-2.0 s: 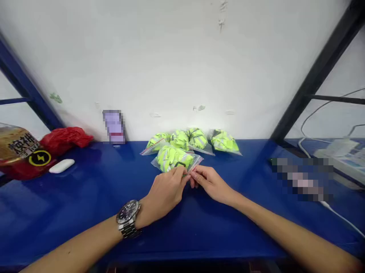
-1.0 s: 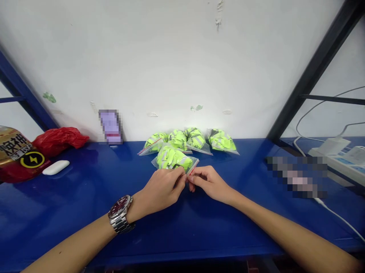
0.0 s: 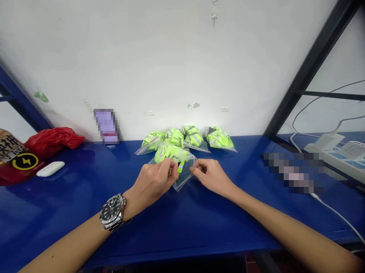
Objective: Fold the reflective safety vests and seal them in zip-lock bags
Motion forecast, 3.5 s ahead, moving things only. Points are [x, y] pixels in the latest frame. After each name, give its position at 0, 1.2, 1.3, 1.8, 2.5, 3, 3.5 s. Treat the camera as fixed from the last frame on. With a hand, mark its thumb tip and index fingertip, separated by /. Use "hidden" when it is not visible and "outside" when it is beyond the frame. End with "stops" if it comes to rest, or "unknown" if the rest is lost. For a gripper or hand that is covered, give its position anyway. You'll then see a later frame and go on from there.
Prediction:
neon yellow reflective safety vest: [172, 155] [179, 165] [176, 165] [181, 167] [180, 163] [184, 166] [185, 169]
clear zip-lock bag: [175, 163] [181, 165] [179, 166] [183, 168] [177, 165] [163, 167] [156, 171]
left hand: [175, 167]/[172, 171] [161, 152]/[162, 160] [158, 151]/[157, 160] [162, 152]/[160, 161] [152, 149]/[153, 156] [146, 152]/[146, 157] [143, 156]/[143, 157]
right hand: [193, 168]/[200, 175] [200, 155]/[197, 160] [197, 155]/[191, 159] [192, 164]/[187, 165] [200, 158]/[196, 157] [211, 159]/[209, 161] [214, 159]/[215, 162]

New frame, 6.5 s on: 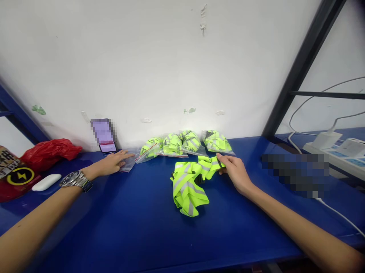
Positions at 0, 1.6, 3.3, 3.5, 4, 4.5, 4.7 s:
neon yellow reflective safety vest: hidden [163, 169] [179, 143] [184, 155] [188, 158] [180, 161] [179, 161]
left hand: [124, 164]/[134, 155] [155, 168]/[161, 148] [160, 125]/[157, 124] [163, 135]/[166, 130] [188, 178]/[186, 152] [180, 188]/[179, 167] [181, 189]/[180, 168]

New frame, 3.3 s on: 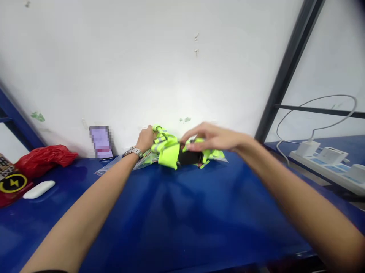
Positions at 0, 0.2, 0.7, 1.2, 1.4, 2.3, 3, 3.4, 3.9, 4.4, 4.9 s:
neon yellow reflective safety vest: [174, 150] [179, 162] [182, 165] [175, 167] [174, 168] [175, 168] [176, 168] [178, 167] [178, 167] [176, 169] [176, 170]
left hand: [157, 133]/[154, 132] [160, 143]/[163, 138] [182, 183]/[181, 159] [175, 193]/[174, 173] [176, 194]/[175, 174] [173, 194]/[174, 174] [175, 195]/[175, 175] [168, 191]/[169, 171] [167, 190]/[169, 168] [168, 191]/[169, 169] [169, 193]/[170, 171]
right hand: [189, 149]/[183, 148] [184, 172]/[182, 175] [180, 171]/[181, 172] [184, 192]/[176, 180] [184, 190]/[175, 182] [184, 193]/[177, 180] [185, 191]/[177, 182] [194, 182]/[187, 166] [192, 183]/[188, 161] [190, 184]/[184, 165] [190, 186]/[180, 170]

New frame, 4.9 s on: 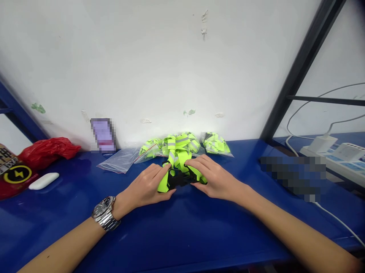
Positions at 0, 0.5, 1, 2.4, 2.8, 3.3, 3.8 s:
neon yellow reflective safety vest: [180, 165] [180, 169] [183, 166] [187, 150] [183, 168] [183, 177] [187, 173]
left hand: [172, 188]/[174, 165] [176, 194]/[180, 167] [191, 197]/[197, 189] [178, 143]/[182, 145] [171, 179]/[183, 175] [188, 201]/[193, 191] [193, 186]/[196, 170]
right hand: [195, 181]/[185, 164] [190, 188]/[181, 172] [191, 173]/[192, 152] [210, 136]/[205, 136] [187, 174]/[182, 166] [195, 193]/[187, 191] [177, 217]/[174, 180]

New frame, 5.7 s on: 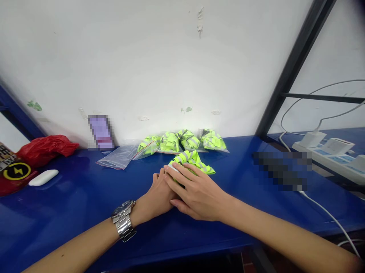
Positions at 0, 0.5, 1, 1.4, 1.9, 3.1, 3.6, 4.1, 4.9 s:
neon yellow reflective safety vest: [188, 167] [191, 172] [186, 173] [179, 179] [178, 178] [180, 170] [179, 176] [178, 174] [183, 172]
left hand: [179, 190]/[185, 177] [177, 189]/[178, 179] [177, 197]/[180, 183] [172, 203]/[173, 198] [177, 206]/[176, 198] [171, 189]/[179, 179] [177, 183]/[173, 178] [179, 178]/[177, 172] [176, 193]/[182, 172]
right hand: [175, 202]/[166, 178] [185, 199]/[179, 176] [195, 195]/[180, 175] [190, 168]/[171, 169] [185, 168]/[163, 163] [184, 194]/[177, 179] [181, 178]/[181, 181] [186, 176]/[183, 171] [190, 188]/[187, 178]

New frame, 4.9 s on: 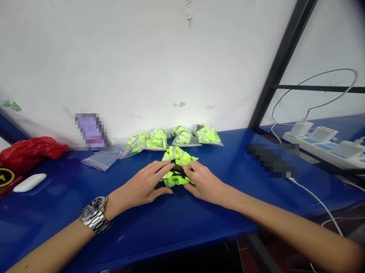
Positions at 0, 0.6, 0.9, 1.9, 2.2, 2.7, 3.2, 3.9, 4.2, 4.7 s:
neon yellow reflective safety vest: [178, 168] [174, 170] [172, 173] [172, 169] [168, 170] [165, 177] [170, 175] [175, 172] [167, 167] [172, 166]
left hand: [171, 188]/[177, 167] [171, 187]/[172, 174] [172, 178]/[167, 177] [171, 184]/[172, 160] [167, 181]/[173, 164] [167, 186]/[165, 183] [166, 165]/[165, 155] [171, 183]/[166, 169] [169, 177]/[161, 168] [174, 172]/[167, 155]
right hand: [185, 183]/[182, 173] [179, 183]/[180, 174] [177, 176]/[183, 168] [175, 158]/[176, 153] [170, 185]/[167, 163] [169, 183]/[172, 175] [168, 166]/[170, 168] [171, 156]/[174, 157] [166, 178]/[163, 155] [169, 158]/[170, 146]

